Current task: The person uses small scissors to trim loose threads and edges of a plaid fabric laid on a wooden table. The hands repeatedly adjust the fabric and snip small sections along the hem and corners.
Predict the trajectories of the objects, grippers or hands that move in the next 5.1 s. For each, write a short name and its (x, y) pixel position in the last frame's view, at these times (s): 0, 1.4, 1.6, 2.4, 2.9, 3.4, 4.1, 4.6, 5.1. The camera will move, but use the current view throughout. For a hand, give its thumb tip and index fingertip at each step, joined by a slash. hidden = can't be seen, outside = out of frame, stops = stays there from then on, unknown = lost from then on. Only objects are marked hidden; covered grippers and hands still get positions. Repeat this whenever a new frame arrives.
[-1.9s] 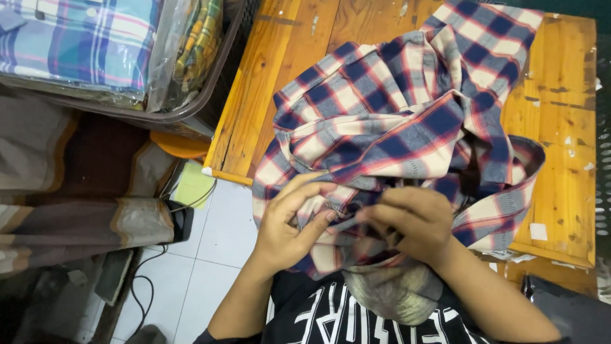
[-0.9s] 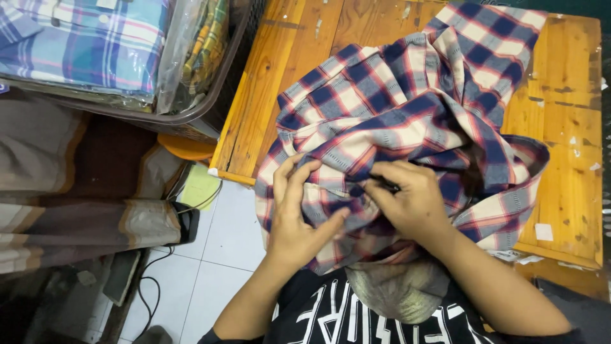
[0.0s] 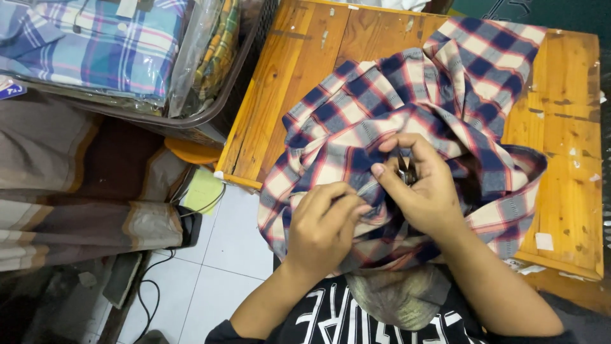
small black thread scissors: (406, 170) (411, 221) (410, 219) hidden hidden hidden hidden hidden hidden
left hand: (367, 203)/(363, 199) (315, 180)/(316, 193) (319, 182)/(318, 188) (353, 205)/(360, 198) (358, 210)/(371, 206) (364, 211)/(370, 207) stops
right hand: (378, 166)/(384, 145) (378, 211)/(379, 211) (381, 211)/(380, 212) (386, 239)/(384, 222) (417, 274)/(399, 216) (385, 234)/(379, 202) (376, 225)/(375, 208) stops

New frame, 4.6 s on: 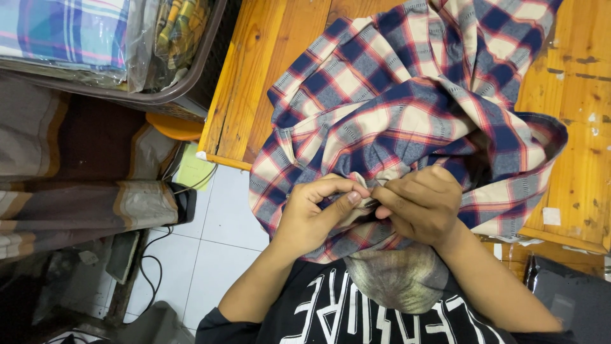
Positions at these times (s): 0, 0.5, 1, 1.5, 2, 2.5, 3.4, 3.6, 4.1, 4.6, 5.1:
right hand: (373, 209)/(370, 190) (373, 209)/(372, 190) (377, 204)/(369, 190) (375, 206)/(370, 190) (368, 203)/(367, 192) (367, 205)/(369, 194) (366, 202)/(363, 192) (366, 201)/(359, 190) (368, 201)/(360, 192) (364, 205)/(357, 192) (365, 199)/(356, 190)

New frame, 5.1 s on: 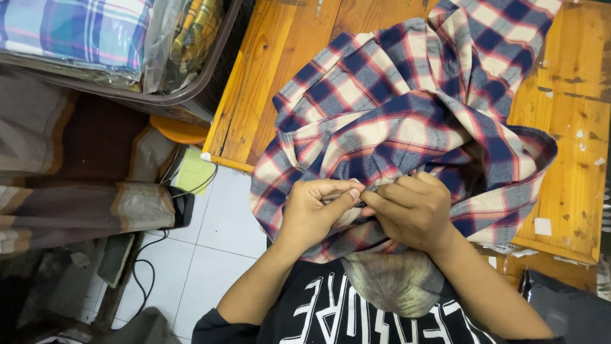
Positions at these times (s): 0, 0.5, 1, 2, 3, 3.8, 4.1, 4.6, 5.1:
navy, red and cream plaid shirt: (406, 134) (404, 134) (405, 133) (407, 133) (403, 132) (384, 139) (383, 139) (379, 137) (379, 133)
small black thread scissors: (363, 204) (360, 205) hidden hidden hidden hidden hidden (408, 201) (393, 205)
left hand: (356, 196)/(361, 186) (356, 196)/(361, 186) (355, 196)/(360, 186) (358, 199)/(365, 187) (346, 197)/(356, 186) (341, 198)/(352, 181) (340, 197)/(351, 182) (347, 218)/(352, 197) (355, 214)/(352, 197)
right hand: (365, 200)/(356, 192) (362, 201)/(353, 193) (369, 221)/(371, 194) (400, 218)/(400, 209) (371, 207)/(362, 203) (359, 216)/(348, 209) (363, 237)/(349, 207) (405, 183)/(396, 184) (401, 198)/(394, 195)

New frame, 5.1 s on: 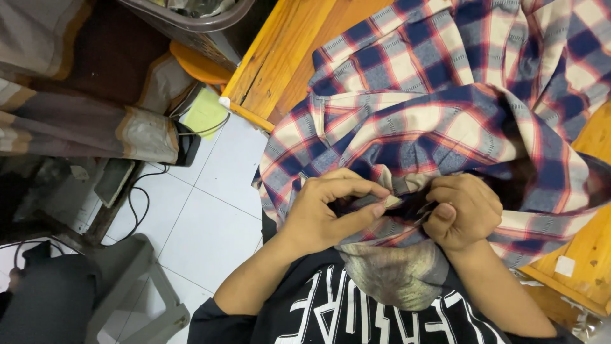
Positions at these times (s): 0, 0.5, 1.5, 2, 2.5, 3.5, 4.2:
small black thread scissors: (424, 210) (419, 209) (411, 250) (392, 254) stops
left hand: (382, 212)/(384, 192) (374, 210)/(383, 196) (364, 209)/(372, 206) (379, 214)/(354, 219) (372, 214)/(349, 222) (380, 224)/(352, 227) (382, 218)/(349, 225)
right hand: (439, 206)/(425, 199) (435, 200)/(427, 199) (403, 203)/(403, 206) (394, 203)/(397, 221) (397, 201)/(400, 221) (394, 205)/(399, 223) (388, 205)/(397, 227)

